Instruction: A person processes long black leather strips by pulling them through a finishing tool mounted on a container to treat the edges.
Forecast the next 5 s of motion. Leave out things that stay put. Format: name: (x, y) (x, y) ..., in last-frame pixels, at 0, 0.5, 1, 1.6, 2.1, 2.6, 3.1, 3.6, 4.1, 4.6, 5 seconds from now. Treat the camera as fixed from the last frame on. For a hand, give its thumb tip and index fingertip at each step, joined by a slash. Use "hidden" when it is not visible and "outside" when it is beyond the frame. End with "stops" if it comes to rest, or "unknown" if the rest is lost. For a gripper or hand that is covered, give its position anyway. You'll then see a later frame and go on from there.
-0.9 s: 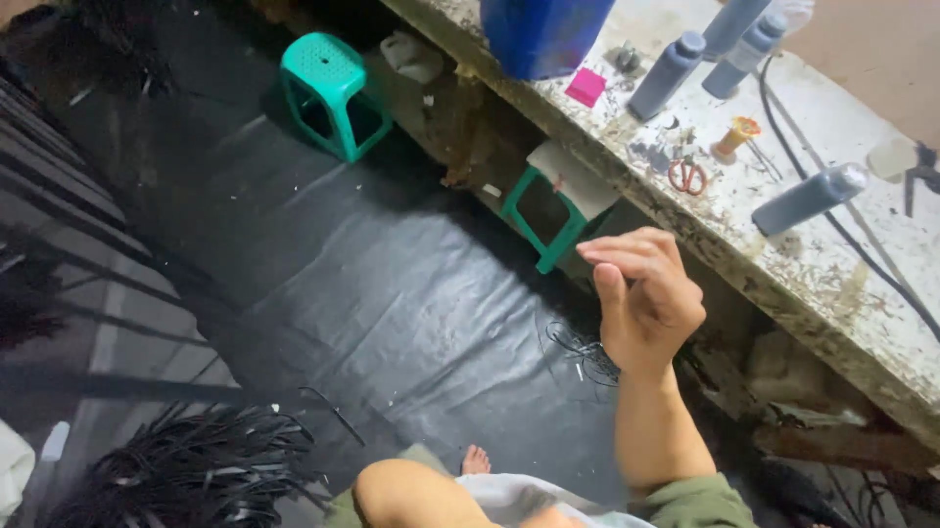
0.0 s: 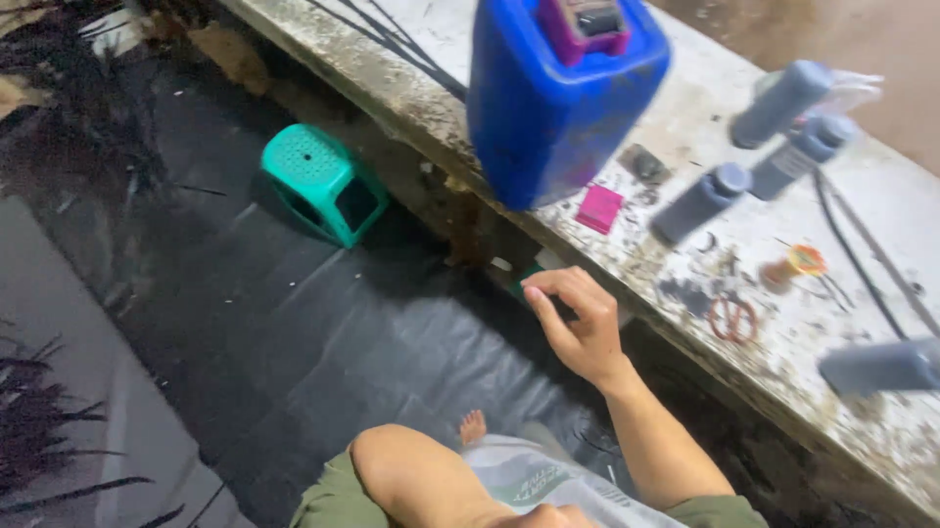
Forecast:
long black leather strip: (399, 29) (399, 29) (399, 29) (399, 29) (380, 10) outside outside outside outside (612, 47) (604, 62)
right hand: (527, 287)/(527, 296) (402, 96)/(404, 95) (433, 107)/(436, 96) (456, 130)/(459, 118) (430, 12)/(435, 7) outside outside outside outside outside (610, 13)/(601, 7)

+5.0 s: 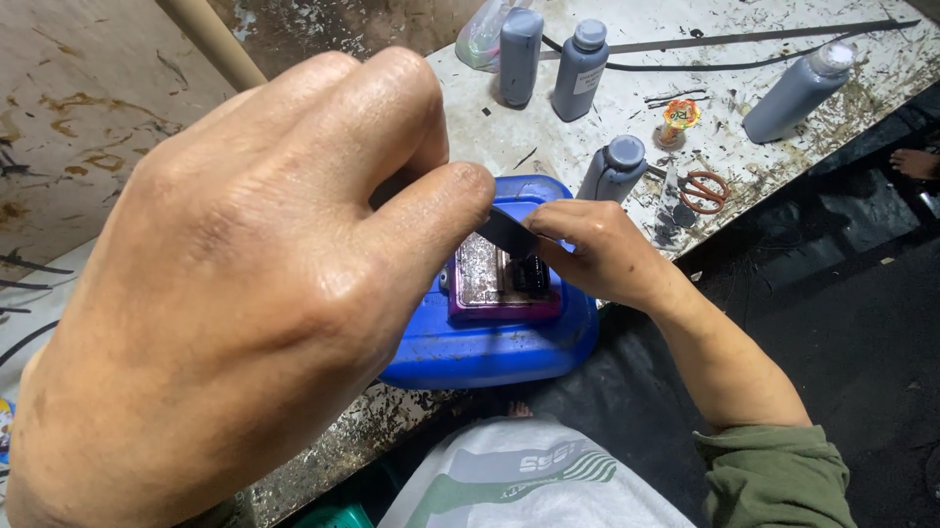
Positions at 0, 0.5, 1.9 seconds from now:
long black leather strip: (499, 229) (479, 244) (324, 279)
left hand: (377, 251)/(374, 231) (382, 256)/(381, 234) (297, 278)/(298, 270)
right hand: (535, 233)/(525, 242) (540, 242)/(518, 236) (512, 257)/(519, 252)

